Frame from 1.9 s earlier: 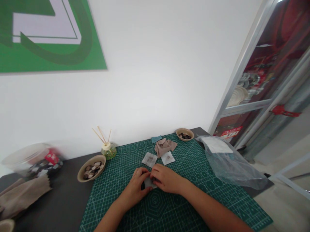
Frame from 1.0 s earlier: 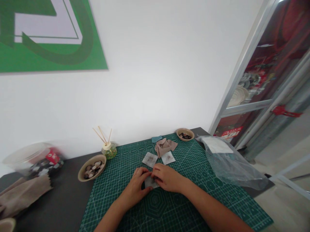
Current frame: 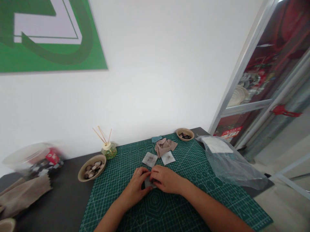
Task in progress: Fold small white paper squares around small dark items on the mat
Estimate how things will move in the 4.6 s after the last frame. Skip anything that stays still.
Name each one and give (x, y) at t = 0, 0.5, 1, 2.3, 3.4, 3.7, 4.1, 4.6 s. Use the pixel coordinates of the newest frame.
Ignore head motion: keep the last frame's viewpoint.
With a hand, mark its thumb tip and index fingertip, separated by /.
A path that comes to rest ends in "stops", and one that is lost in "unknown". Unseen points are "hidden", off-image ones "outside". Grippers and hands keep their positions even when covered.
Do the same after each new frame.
small pale grey paper square: (151, 182) (151, 182) (152, 182) (151, 182) (155, 172) (161, 161) (161, 160) (163, 160)
smudged grey paper square: (150, 159) (150, 159) (150, 159) (150, 159) (143, 159) (144, 161) (152, 183) (153, 185)
small dark stone: hidden hidden (157, 177) hidden hidden hidden (163, 165) (158, 174)
left hand: (150, 186)/(154, 177) (150, 187)/(154, 176) (149, 187)/(155, 173) (150, 186)/(154, 175) (141, 175)/(145, 165) (142, 174)/(146, 167) (144, 182)/(154, 176) (143, 190)/(155, 176)
right hand: (154, 183)/(151, 182) (155, 182)/(151, 180) (154, 180)/(152, 177) (155, 180)/(152, 180) (160, 176)/(154, 171) (166, 165)/(162, 160) (163, 165)/(158, 161) (156, 179)/(151, 174)

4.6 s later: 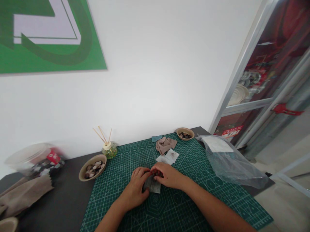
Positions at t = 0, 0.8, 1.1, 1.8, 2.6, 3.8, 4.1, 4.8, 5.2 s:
left hand: (143, 190)/(155, 175) (148, 189)/(154, 174) (149, 189)/(153, 175) stops

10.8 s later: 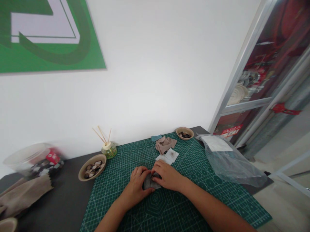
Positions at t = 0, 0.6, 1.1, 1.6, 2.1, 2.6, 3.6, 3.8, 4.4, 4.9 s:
right hand: (153, 179)/(152, 175) (155, 181)/(152, 180) (155, 180)/(151, 179) (155, 182)/(152, 181) (154, 178)/(150, 177) (155, 180)/(151, 180) stops

